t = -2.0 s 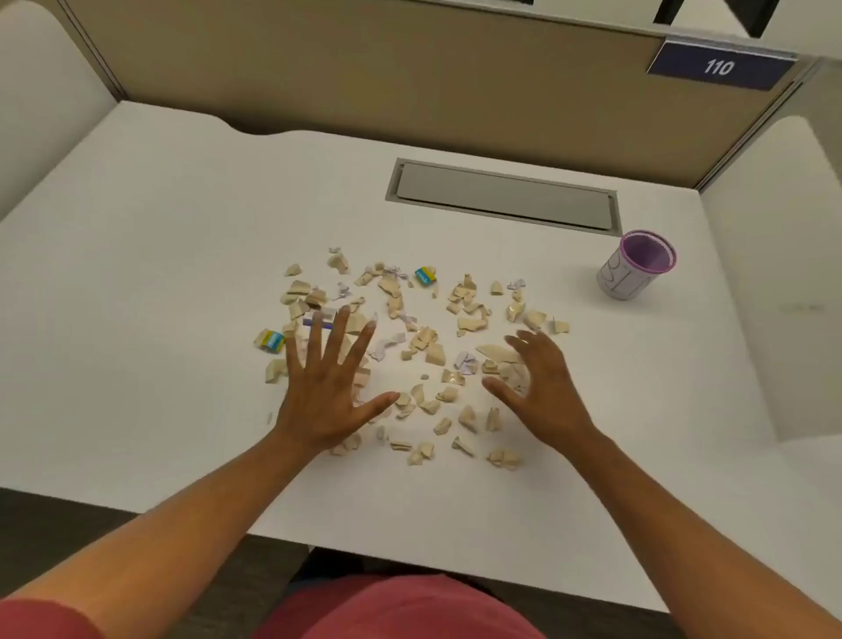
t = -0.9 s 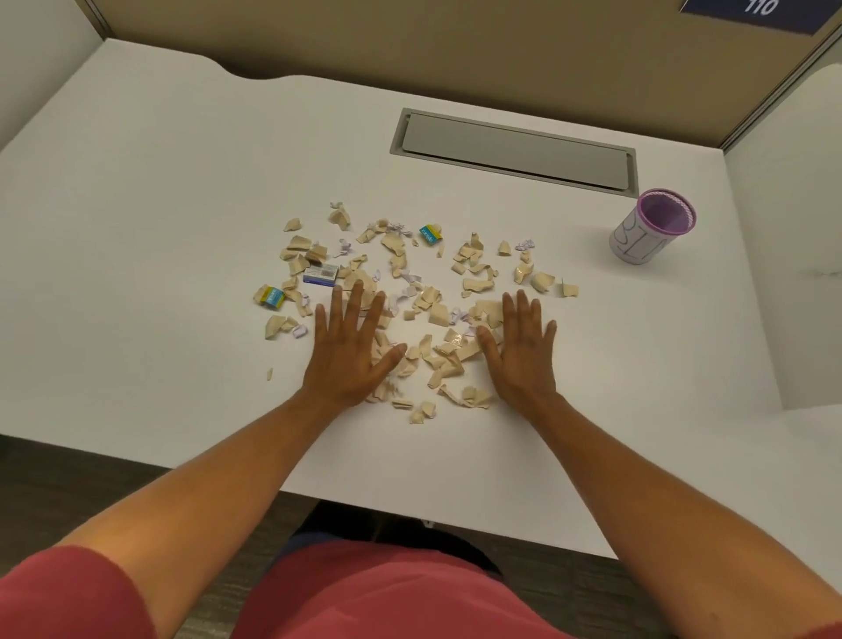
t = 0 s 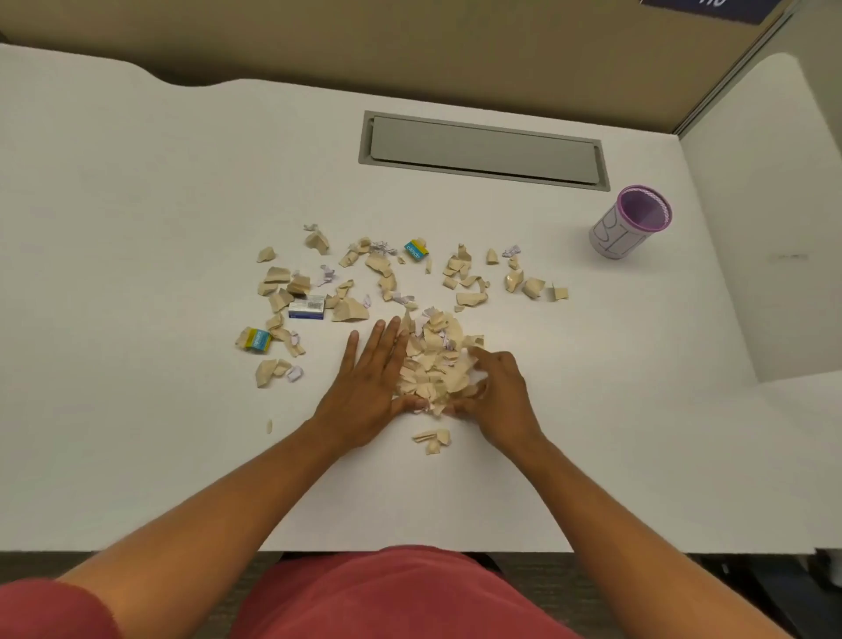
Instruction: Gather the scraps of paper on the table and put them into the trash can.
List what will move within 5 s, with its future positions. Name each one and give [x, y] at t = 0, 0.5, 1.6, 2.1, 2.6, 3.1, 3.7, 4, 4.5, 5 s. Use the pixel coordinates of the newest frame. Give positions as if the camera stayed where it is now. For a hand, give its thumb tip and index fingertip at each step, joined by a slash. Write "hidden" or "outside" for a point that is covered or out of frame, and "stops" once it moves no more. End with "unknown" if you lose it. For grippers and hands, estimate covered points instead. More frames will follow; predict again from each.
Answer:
bunch of beige paper scraps: [439, 361] [436, 359] [598, 280] [618, 212] [624, 226] [624, 226] [627, 215] [630, 214] [638, 216] [638, 216]
bunch of beige paper scraps: [421, 365] [420, 359] [521, 298] [568, 250] [654, 191] [650, 213] hidden hidden hidden hidden
bunch of beige paper scraps: hidden hidden hidden hidden hidden hidden hidden [480, 330] [477, 330] [460, 334]
left hand: [426, 397]/[403, 327] [421, 396]/[423, 327] [520, 298]/[533, 285] [572, 245]/[571, 238] [645, 186]/[653, 180] [660, 206]/[674, 182] [585, 316]/[593, 306] [551, 343]/[562, 333] [487, 350]/[478, 343] [485, 369]/[461, 324]
right hand: [450, 407]/[467, 349] [433, 389]/[431, 327] [605, 280]/[598, 268] [635, 213]/[632, 201] [687, 207]/[684, 194] [617, 295]/[610, 289] [652, 215]/[638, 204] [659, 212]/[650, 198] [659, 196]/[651, 195] [502, 315]/[509, 275]

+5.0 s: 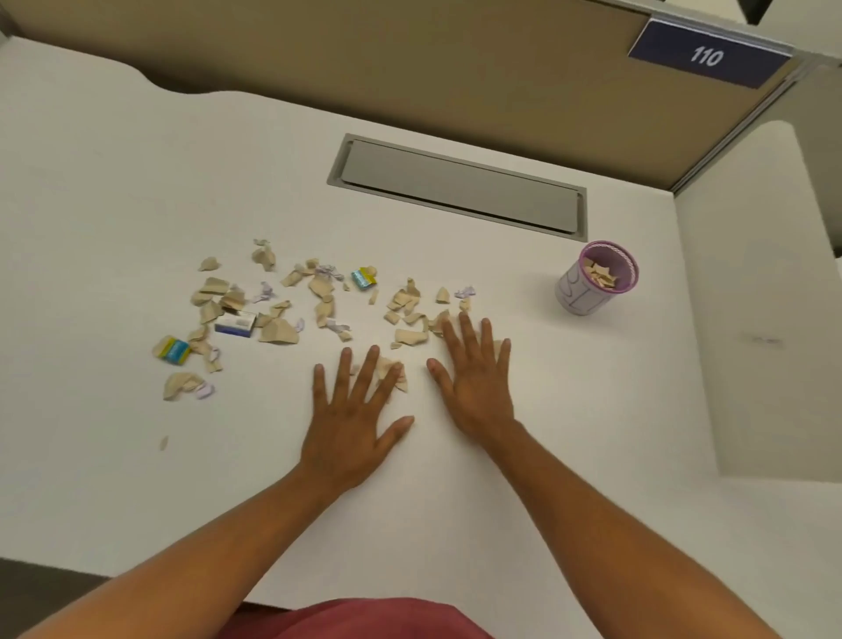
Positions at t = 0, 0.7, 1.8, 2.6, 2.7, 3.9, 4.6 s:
bunch of beige paper scraps: [387, 374] [395, 359] [395, 370] [390, 376] [390, 373] [634, 266] [601, 267]
left hand: [406, 416]/[392, 364] [378, 448]/[360, 386] [382, 398]/[366, 340] [353, 418]/[333, 352] [355, 418]/[333, 353] [524, 439]/[529, 386] [524, 435]/[528, 386]
right hand: [434, 360]/[451, 319] [408, 317]/[408, 285] [424, 359]/[446, 330] [410, 390]/[394, 384] [413, 391]/[395, 380] [629, 262]/[629, 254] [613, 270]/[611, 255]

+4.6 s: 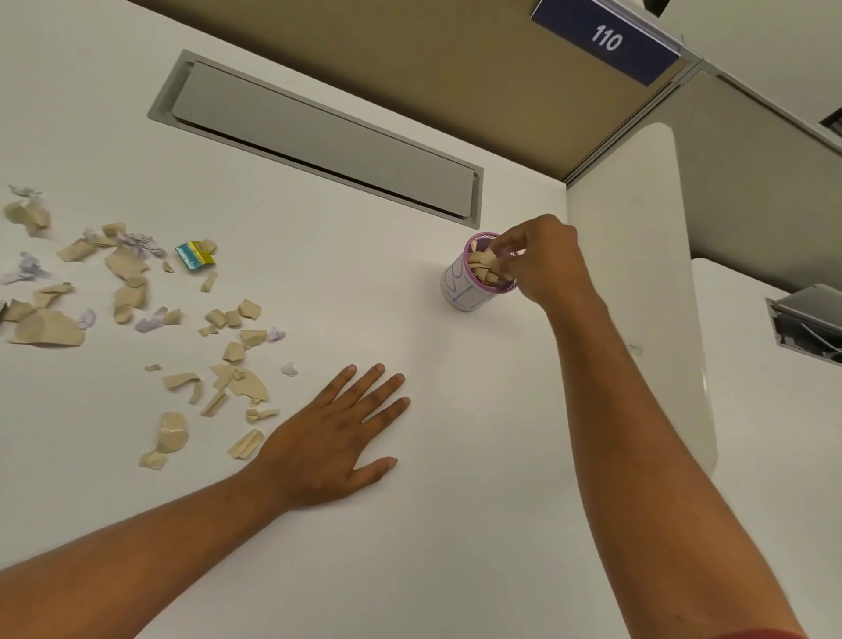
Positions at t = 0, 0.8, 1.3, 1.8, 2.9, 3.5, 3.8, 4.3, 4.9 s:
bunch of beige paper scraps: [226, 375] [226, 375] [225, 380] [230, 379] [243, 371] [246, 368] [325, 348] [497, 270] [485, 264]
left hand: [392, 451]/[402, 392] [393, 451]/[405, 395] [274, 439]/[281, 429] [188, 415]/[195, 396] [217, 385]/[230, 348] [211, 373]/[217, 347] [296, 338]/[292, 313] [502, 275]/[493, 257] [508, 206]/[492, 232]
right hand: [498, 267]/[497, 249] [481, 274]/[483, 259] [338, 379]/[347, 355] [216, 429]/[232, 390] [243, 392]/[234, 352] [260, 387]/[258, 381] [343, 350]/[343, 341] [505, 256]/[509, 253] [492, 259]/[497, 252]

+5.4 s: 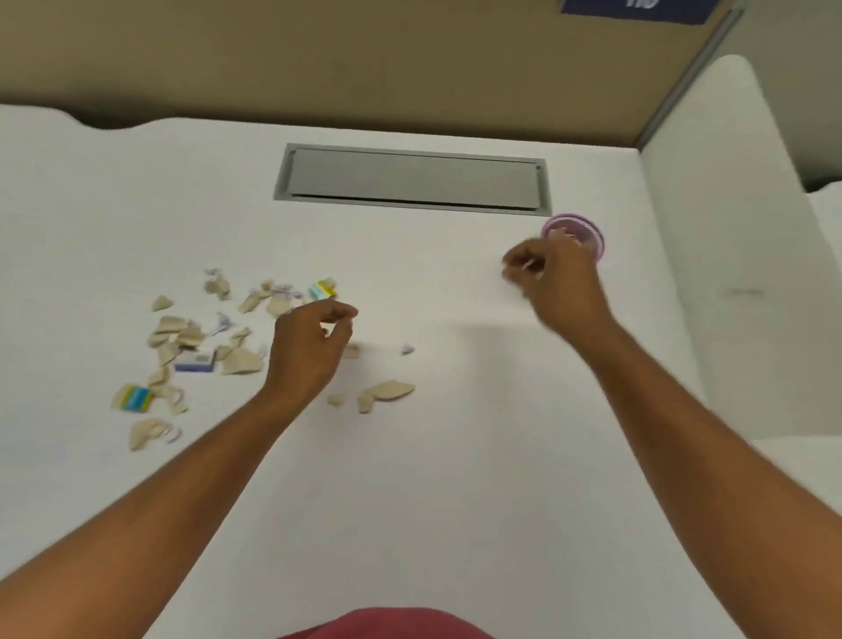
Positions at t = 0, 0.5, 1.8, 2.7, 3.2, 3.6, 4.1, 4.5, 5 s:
bunch of beige paper scraps: [382, 393] [348, 400] [314, 383] [338, 410] [339, 408] [335, 410] [322, 393] [323, 396] [341, 399]
left hand: [346, 321]/[356, 317] [343, 412]/[335, 371] [324, 427]/[306, 381] [317, 426]/[302, 378] [339, 428]/[320, 370] [305, 454]/[285, 401] [312, 470]/[287, 408] stops
right hand: [509, 274]/[506, 268] [360, 409]/[367, 368] [342, 409]/[358, 363] [371, 391]/[375, 352] [357, 433]/[357, 386] [341, 435]/[356, 379] [331, 421]/[300, 385] [337, 411]/[336, 414] [345, 393]/[344, 385]

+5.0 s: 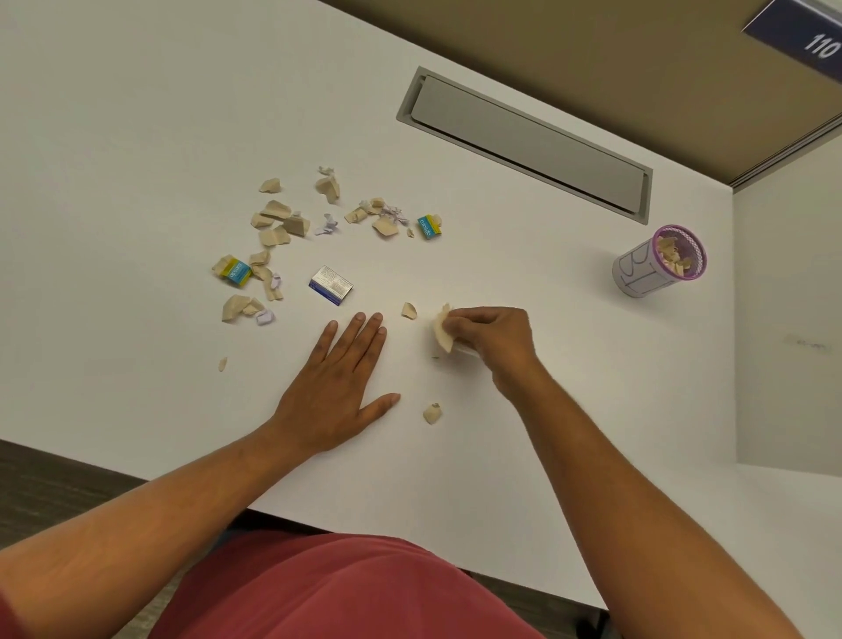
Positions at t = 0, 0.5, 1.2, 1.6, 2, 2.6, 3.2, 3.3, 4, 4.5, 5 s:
bunch of beige paper scraps: [445, 331] [641, 284] [661, 247] [671, 255] [663, 250] [672, 257] stops
left hand: [393, 388]/[377, 326] [513, 383]/[523, 342] [566, 423]/[576, 375] [565, 422]/[577, 374] [566, 422]/[578, 376] [481, 353]/[478, 349] [394, 383]/[391, 334] [399, 386]/[399, 332] stops
right hand: [447, 327]/[448, 319] [642, 284]/[641, 276] [666, 250]/[674, 248] [670, 252]/[663, 239] [670, 263]/[662, 253] [530, 349]/[517, 345] [440, 353]/[426, 328] [451, 368]/[429, 344] [428, 422]/[447, 353] [438, 395]/[433, 352] [450, 396]/[441, 386]

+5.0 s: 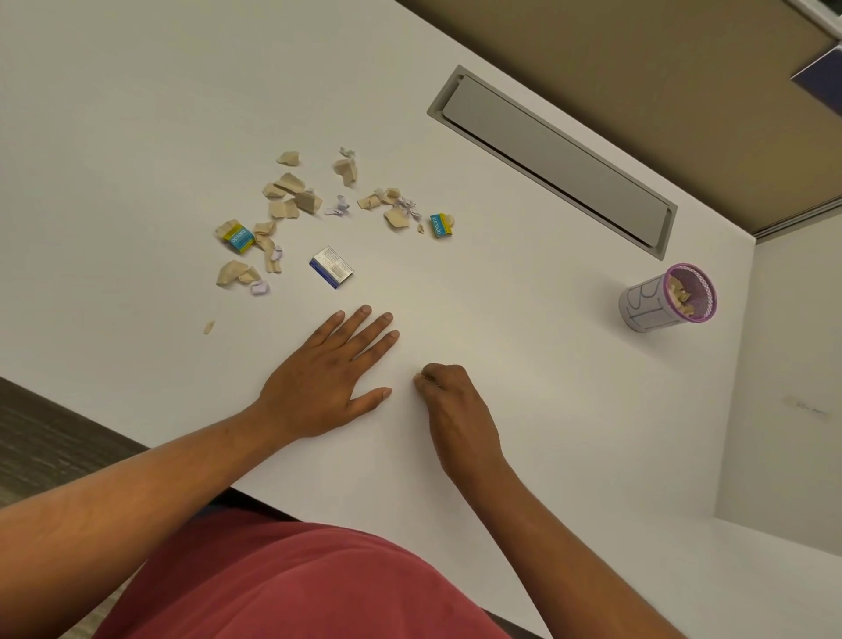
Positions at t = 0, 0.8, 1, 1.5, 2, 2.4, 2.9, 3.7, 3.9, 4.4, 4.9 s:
small white and blue box: [331, 267] [331, 267] [331, 267] [331, 267] [331, 267] [331, 267] [319, 265] [362, 273] stops
small yellow and blue box: [237, 237] [237, 237] [237, 237] [237, 237] [237, 237] [237, 237] [237, 237] [250, 234] [224, 188] [210, 180] [201, 197]
small bunch of beige paper scraps: [424, 381] [614, 359] [696, 297] [679, 289] [682, 293] hidden hidden hidden hidden hidden hidden
loose beige paper scraps: hidden hidden hidden hidden [256, 265] [256, 265] [261, 266] [284, 244] [294, 242] [282, 234] [274, 223]
left hand: [385, 384]/[391, 325] [455, 384]/[469, 336] [479, 387]/[499, 342] [481, 387]/[501, 341] [485, 389]/[505, 343] [425, 324]/[436, 307] [247, 315]/[251, 285] [253, 243]/[251, 216] [229, 190]/[220, 169] [207, 169]/[201, 167] [193, 237]/[199, 209]
right hand: [433, 398]/[425, 387] [609, 359]/[613, 347] [695, 312]/[698, 306] [689, 298]/[685, 281] [692, 284]/[693, 280] [610, 282]/[597, 273] [318, 296]/[309, 264] [280, 287]/[272, 266] [274, 283]/[266, 260] [219, 264]/[232, 233] [250, 252]/[254, 228]

